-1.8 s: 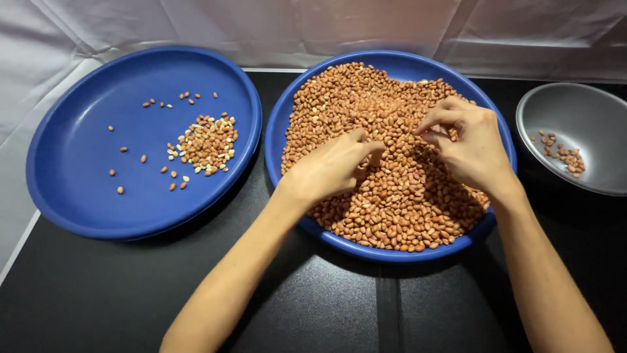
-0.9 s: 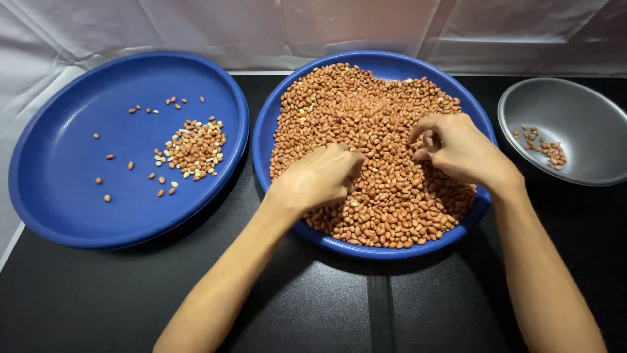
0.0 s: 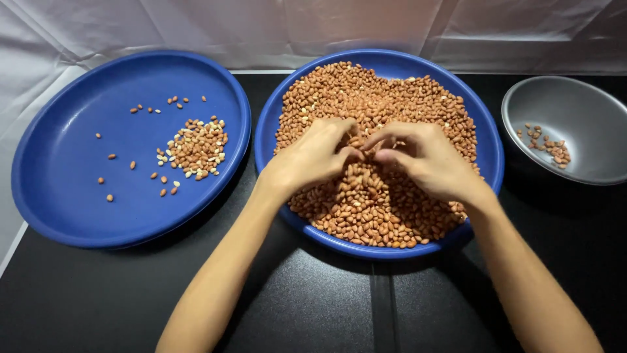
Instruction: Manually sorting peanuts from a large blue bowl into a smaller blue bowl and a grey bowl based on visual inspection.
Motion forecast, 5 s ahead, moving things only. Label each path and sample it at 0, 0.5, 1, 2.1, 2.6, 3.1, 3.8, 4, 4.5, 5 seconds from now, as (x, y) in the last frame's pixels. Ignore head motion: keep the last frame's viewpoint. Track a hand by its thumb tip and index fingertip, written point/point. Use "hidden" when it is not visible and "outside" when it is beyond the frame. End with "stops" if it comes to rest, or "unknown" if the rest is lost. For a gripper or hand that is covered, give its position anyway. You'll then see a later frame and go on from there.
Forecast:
handful of peanuts: (361, 167) (372, 155) (381, 146) hidden hidden hidden hidden hidden hidden hidden
left hand: (350, 154)/(355, 138) (286, 154)/(303, 155) (336, 155)/(345, 134) (362, 165)/(376, 136) (365, 170)/(382, 144) (356, 172)/(384, 152) (362, 167)/(376, 141) (362, 166)/(374, 138) (361, 165)/(373, 136) (354, 163)/(359, 147)
right hand: (373, 154)/(359, 146) (470, 144)/(436, 133) (417, 152)/(394, 150) (387, 179)/(384, 168) (393, 177)/(394, 177) (400, 165)/(394, 168) (416, 157)/(408, 161) (421, 168)/(403, 174) (407, 187)/(414, 188) (403, 192)/(417, 194)

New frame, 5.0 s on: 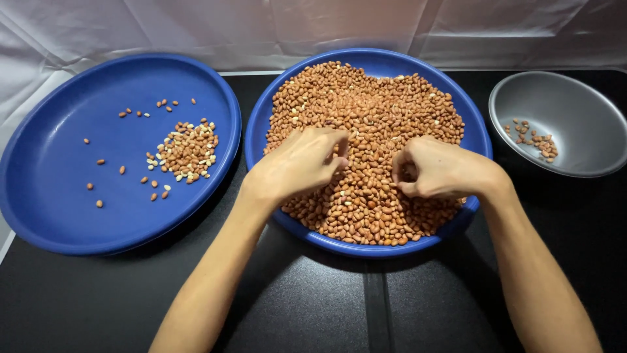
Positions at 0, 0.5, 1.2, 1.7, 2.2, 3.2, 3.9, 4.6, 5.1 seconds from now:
left hand: (343, 162)/(348, 146) (330, 176)/(339, 174) (335, 189)/(345, 184) (341, 195)/(350, 187) (347, 201)/(354, 196) (346, 197)/(370, 172) (358, 198)/(369, 185) (338, 172)/(343, 164) (354, 187)/(385, 157)
right hand: (394, 189)/(407, 191) (410, 172)/(403, 173) (383, 195)/(391, 193) (383, 213)/(388, 197) (379, 215)/(396, 202) (404, 177)/(400, 172) (414, 181)/(415, 181) (403, 193)/(418, 193) (420, 162)/(427, 162)

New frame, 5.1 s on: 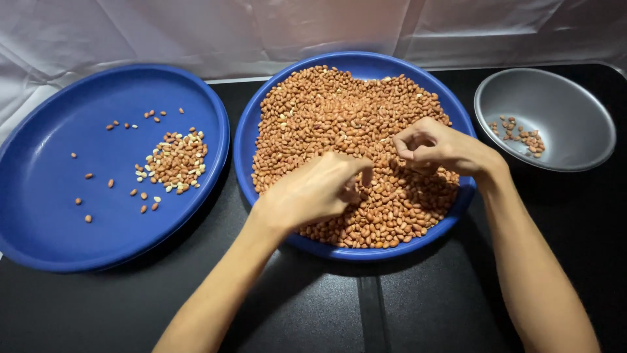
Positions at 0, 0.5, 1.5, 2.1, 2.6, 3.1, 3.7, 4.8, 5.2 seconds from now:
handful of peanuts: hidden hidden hidden hidden hidden hidden hidden (353, 158) (363, 140)
left hand: (343, 191)/(373, 159) (389, 241)/(418, 227) (329, 174)/(342, 157) (309, 169)/(321, 148) (316, 168)/(334, 137) (326, 178)/(326, 173) (336, 167)/(338, 164) (300, 189)/(311, 135) (348, 165)/(354, 126)
right hand: (407, 163)/(414, 162) (420, 156)/(415, 151) (529, 122)/(502, 93) (391, 152)/(380, 142) (377, 167)/(362, 160) (356, 180)/(347, 170) (340, 157)/(342, 157) (423, 168)/(391, 136) (383, 157)/(359, 130)

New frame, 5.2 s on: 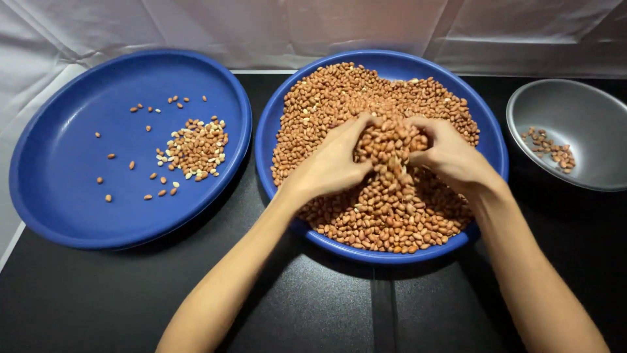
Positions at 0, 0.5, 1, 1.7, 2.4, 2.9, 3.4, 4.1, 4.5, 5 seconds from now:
left hand: (372, 168)/(381, 128) (360, 143)/(366, 142) (372, 183)/(384, 174) (365, 180)/(366, 170) (364, 184)/(387, 156) (358, 189)/(372, 181) (349, 175)/(373, 161) (372, 166)/(381, 148) (389, 163)/(380, 169) (375, 164)/(375, 166)
right hand: (409, 163)/(387, 132) (408, 146)/(394, 148) (409, 158)/(391, 157) (411, 184)/(396, 166) (425, 190)/(426, 191) (419, 218)/(434, 221) (436, 188)/(425, 188) (381, 149)/(385, 156) (376, 141)/(379, 150) (376, 154)/(381, 159)

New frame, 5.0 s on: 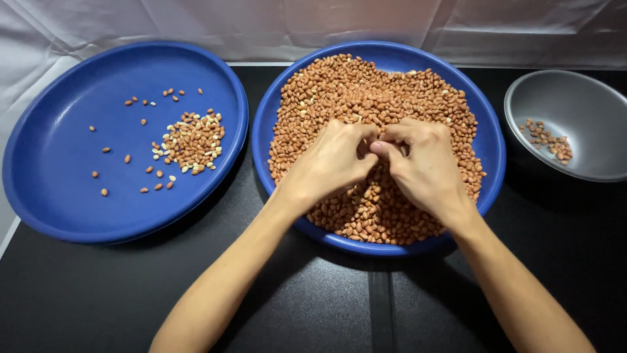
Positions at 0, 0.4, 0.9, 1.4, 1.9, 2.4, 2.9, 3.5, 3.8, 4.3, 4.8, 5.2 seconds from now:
left hand: (373, 155)/(372, 156) (381, 153)/(385, 147) (383, 162)/(400, 130) (386, 164)/(411, 132) (357, 156)/(370, 152) (363, 164)/(368, 155) (357, 178)/(358, 170) (353, 170)/(352, 161) (360, 164)/(354, 160) (344, 161)/(340, 166) (357, 170)/(347, 171) (360, 169)/(347, 171)
right hand: (374, 144)/(378, 150) (379, 141)/(380, 133) (400, 157)/(390, 98) (403, 155)/(383, 109) (385, 188)/(382, 172) (403, 175)/(403, 177) (407, 170)/(398, 169) (407, 180)/(404, 178) (404, 179)/(404, 182) (399, 157)/(386, 156) (387, 176)/(373, 170) (382, 177)/(376, 168)

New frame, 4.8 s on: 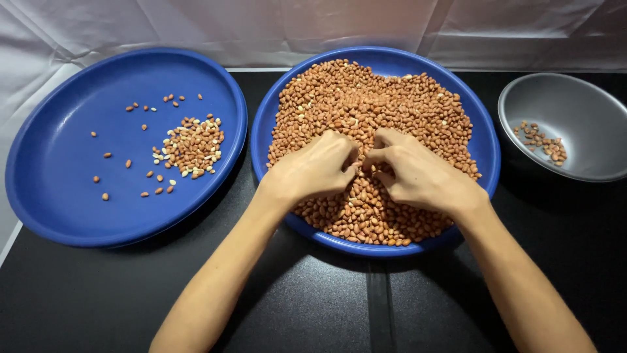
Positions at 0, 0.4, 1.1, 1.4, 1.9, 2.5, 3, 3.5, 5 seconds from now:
left hand: (353, 173)/(343, 174) (356, 172)/(344, 174) (356, 170)/(348, 170) (360, 174)/(350, 171) (354, 164)/(355, 161) (345, 164)/(359, 149) (332, 172)/(350, 157) (312, 152)/(313, 147) (355, 147)/(370, 124)
right hand: (383, 178)/(369, 173) (378, 180)/(372, 171) (374, 179)/(365, 170) (371, 165)/(373, 163) (375, 149)/(379, 153) (370, 156)/(369, 159) (370, 157)/(369, 159) (375, 155)/(374, 157) (390, 146)/(377, 114)

